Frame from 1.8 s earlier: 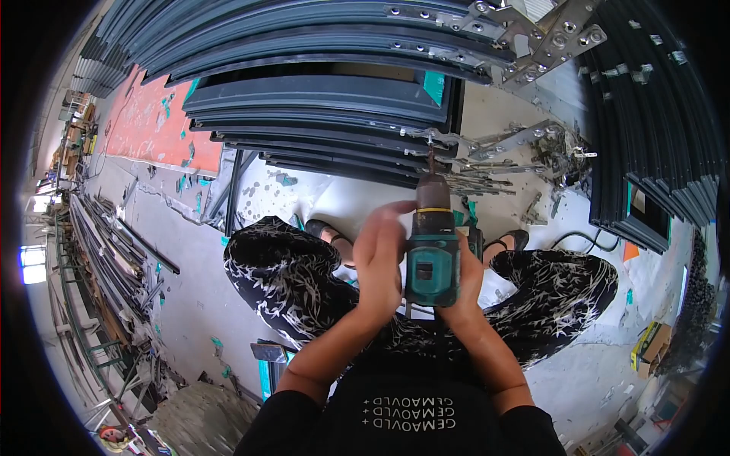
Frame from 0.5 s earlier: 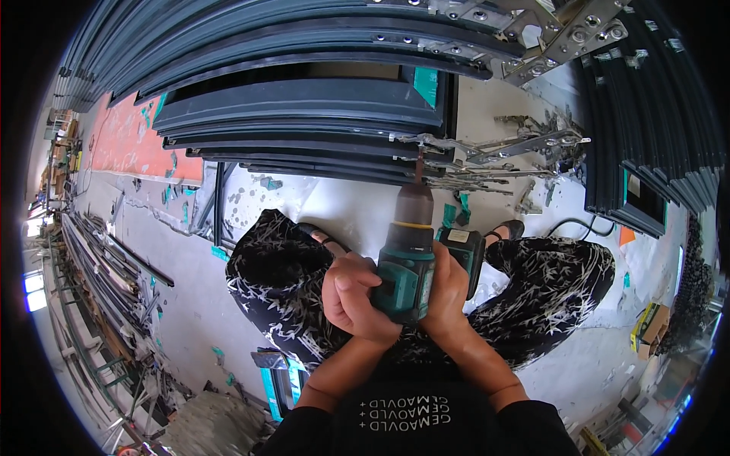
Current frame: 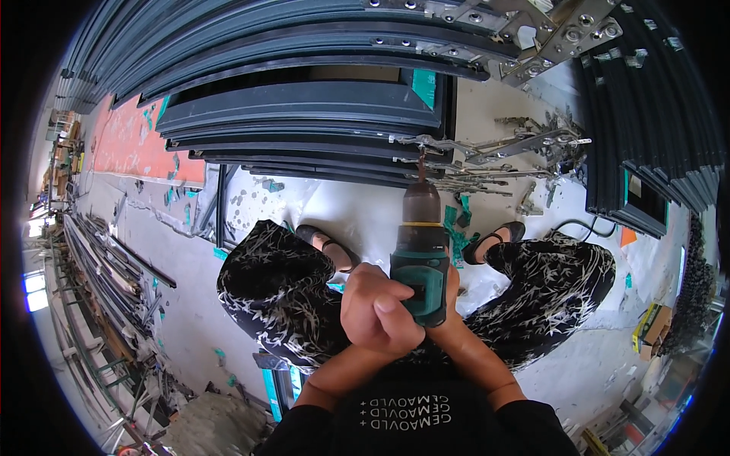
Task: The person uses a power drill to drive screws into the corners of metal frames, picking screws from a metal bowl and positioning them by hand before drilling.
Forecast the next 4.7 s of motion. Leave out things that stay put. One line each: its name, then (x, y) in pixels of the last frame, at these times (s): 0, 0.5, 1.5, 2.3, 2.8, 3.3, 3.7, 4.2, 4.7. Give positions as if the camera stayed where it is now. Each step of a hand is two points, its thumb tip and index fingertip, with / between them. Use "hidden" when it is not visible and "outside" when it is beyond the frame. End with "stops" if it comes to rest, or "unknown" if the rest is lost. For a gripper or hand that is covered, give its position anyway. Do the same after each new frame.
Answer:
teal cordless drill: (420, 260) (412, 259) (412, 248) (415, 288) (432, 277) (433, 298) (433, 302) (418, 304) (400, 300)
steel friction hinge arm: (510, 147) (510, 147) (510, 147) (426, 126) (370, 133) (373, 142) stops
handful of small screws: hidden hidden hidden hidden hidden (355, 214) (355, 250) (346, 241) (352, 244)
left hand: (389, 291)/(398, 289) (370, 285)/(384, 290) (408, 235)/(416, 235) (387, 82)/(362, 115) (308, 117)/(304, 145) (347, 196)/(369, 183) (354, 228)/(371, 209) (336, 210)/(356, 216) (341, 207)/(364, 213)
right hand: (404, 270)/(416, 241) (410, 262)/(418, 243) (413, 262)/(430, 233) (418, 285)/(415, 269) (423, 287)/(427, 264) (420, 312)/(430, 284) (414, 317)/(421, 301) (404, 324)/(409, 299) (391, 317)/(395, 290)

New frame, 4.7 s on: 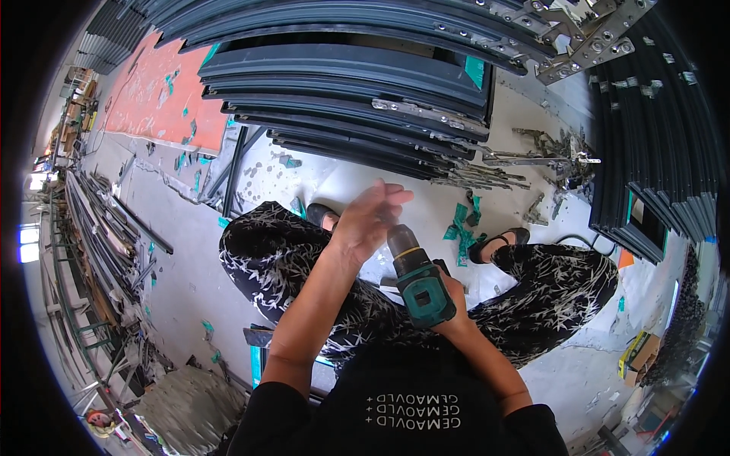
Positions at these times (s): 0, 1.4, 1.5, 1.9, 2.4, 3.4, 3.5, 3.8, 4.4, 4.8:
teal cordless drill: (419, 279) (402, 219) (398, 219) (397, 222) (392, 217) (432, 262) (434, 264) (447, 280) (447, 272) (460, 263)
left hand: (375, 179)/(395, 189) (353, 219)/(377, 216) (346, 217)/(372, 213) (338, 229)/(371, 222) (329, 218)/(362, 215) (392, 187)/(400, 177) (397, 186)/(405, 176) (409, 183)/(418, 177) (414, 181)/(424, 179) (417, 165)/(428, 176)
right hand: (408, 295)/(414, 269) (396, 237)/(420, 209) (394, 238)/(417, 210) (393, 240)/(412, 218) (398, 235)/(414, 216) (420, 279)/(431, 256) (422, 281)/(433, 257) (433, 297)/(443, 271) (433, 291)/(443, 261) (449, 273)/(449, 258)

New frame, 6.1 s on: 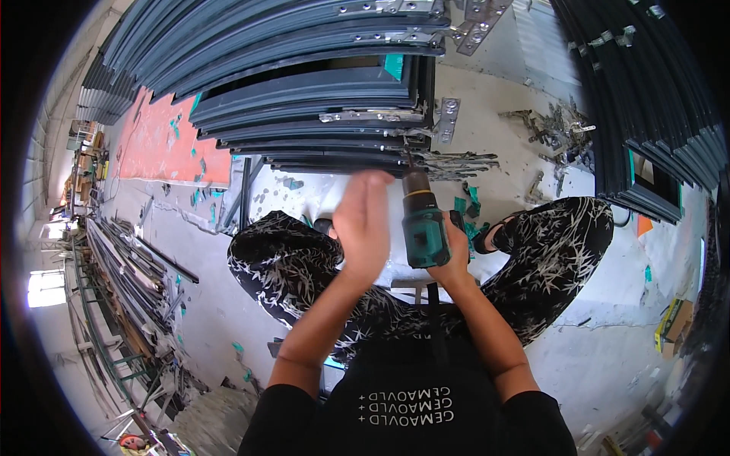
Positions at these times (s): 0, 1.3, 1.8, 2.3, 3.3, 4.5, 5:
teal cordless drill: (423, 222) (400, 210) (401, 210) (399, 209) (409, 205) (405, 252) (411, 251)
left hand: (373, 178)/(387, 180) (345, 215)/(371, 215) (346, 215)/(371, 215) (340, 214)/(368, 214) (346, 196)/(357, 193) (340, 203)/(349, 195) (345, 206)/(354, 202)
right hand: (413, 240)/(424, 211) (406, 228)/(421, 199) (404, 229)/(419, 203) (406, 226)/(420, 202) (407, 224)/(424, 194) (400, 272)/(397, 246) (407, 276)/(403, 247)

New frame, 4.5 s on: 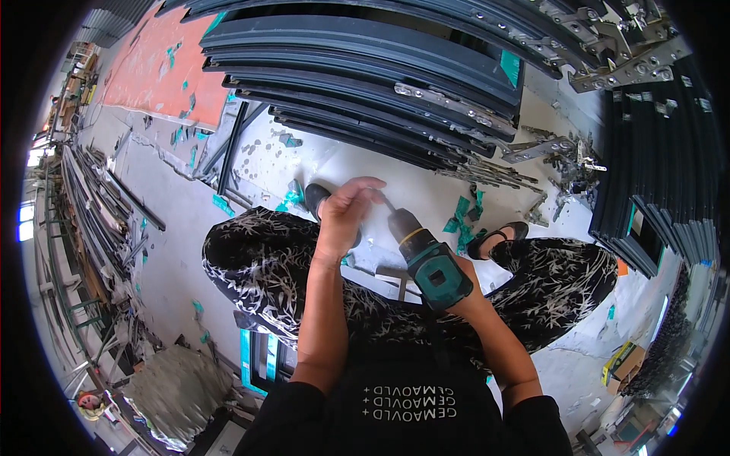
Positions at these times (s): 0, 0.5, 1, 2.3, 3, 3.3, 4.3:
teal cordless drill: (430, 262) (436, 261) (438, 261) (441, 259) (419, 218) (417, 210) (395, 209)
left hand: (369, 191)/(380, 184) (372, 195)/(384, 192) (380, 203)/(391, 201) (379, 201)/(388, 196) (386, 191)/(403, 188) (385, 192)/(404, 190) (339, 203)/(363, 205)
right hand: (420, 281)/(424, 253) (426, 287)/(428, 255) (430, 290)/(428, 263) (432, 284)/(433, 255) (411, 239)/(427, 211) (410, 230)/(427, 205) (390, 225)/(411, 206)

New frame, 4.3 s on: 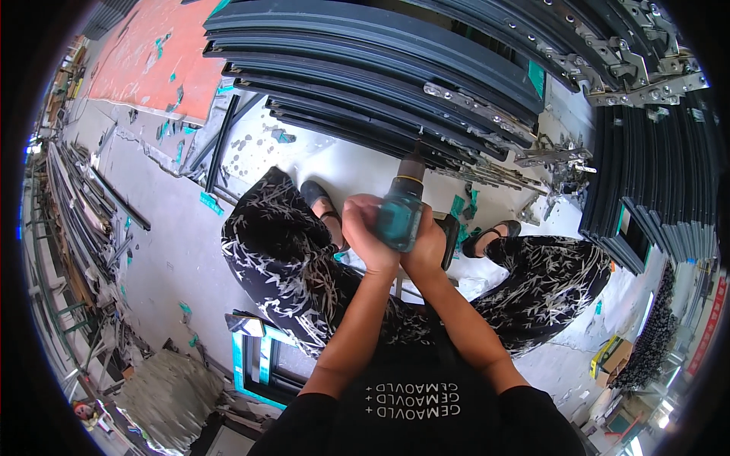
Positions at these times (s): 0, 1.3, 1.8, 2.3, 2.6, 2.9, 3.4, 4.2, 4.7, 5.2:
teal cordless drill: (401, 210) (398, 199) (446, 250) (531, 261) (503, 256) (505, 262) (472, 279) (455, 283) stops
steel friction hinge arm: hidden hidden (504, 171) (505, 174) (516, 168) (515, 170) (523, 170) stops
handful of small screws: hidden hidden (384, 206) hidden hidden hidden (437, 215) (404, 222) hidden hidden
left hand: (347, 204)/(372, 205) (346, 189)/(361, 186) (390, 191)/(395, 181) (499, 178)/(498, 179) (506, 170)/(509, 171) (504, 173)/(513, 170) (443, 197)/(451, 184) (416, 205)/(422, 196) (419, 213)/(421, 208) (422, 214)/(422, 213)
right hand: (394, 225)/(415, 206) (400, 222)/(416, 201) (427, 272)/(439, 248) (506, 262)/(512, 253) (483, 265)/(490, 254) (483, 269)/(495, 258) (456, 295)/(463, 275) (446, 298)/(450, 276) stops

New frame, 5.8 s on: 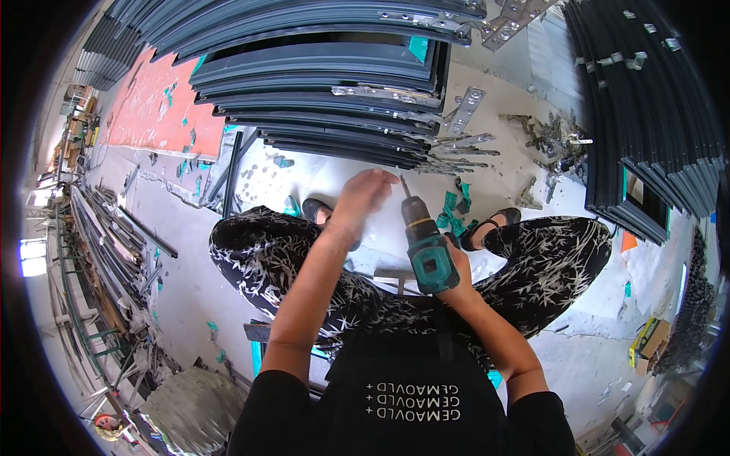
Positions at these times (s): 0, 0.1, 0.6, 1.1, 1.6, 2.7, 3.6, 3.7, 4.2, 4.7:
teal cordless drill: (428, 249) (420, 233) (415, 206) (398, 206) (398, 208) (402, 202) (403, 199) stops
left hand: (380, 171)/(395, 183) (386, 171)/(402, 181) (395, 156)/(414, 167) (355, 196)/(375, 200) (354, 210)/(375, 210) (357, 202)/(379, 200) (361, 201)/(379, 199) (361, 201)/(380, 199) (360, 200)/(380, 197) (350, 186)/(365, 180)
right hand: (414, 264)/(421, 241) (409, 254)/(421, 229) (406, 225)/(421, 203) (402, 221)/(418, 198) (403, 223)/(415, 205) (414, 216)/(425, 195) (421, 217)/(428, 199) (423, 217)/(429, 200) (426, 215)/(430, 203) (397, 215)/(414, 189)

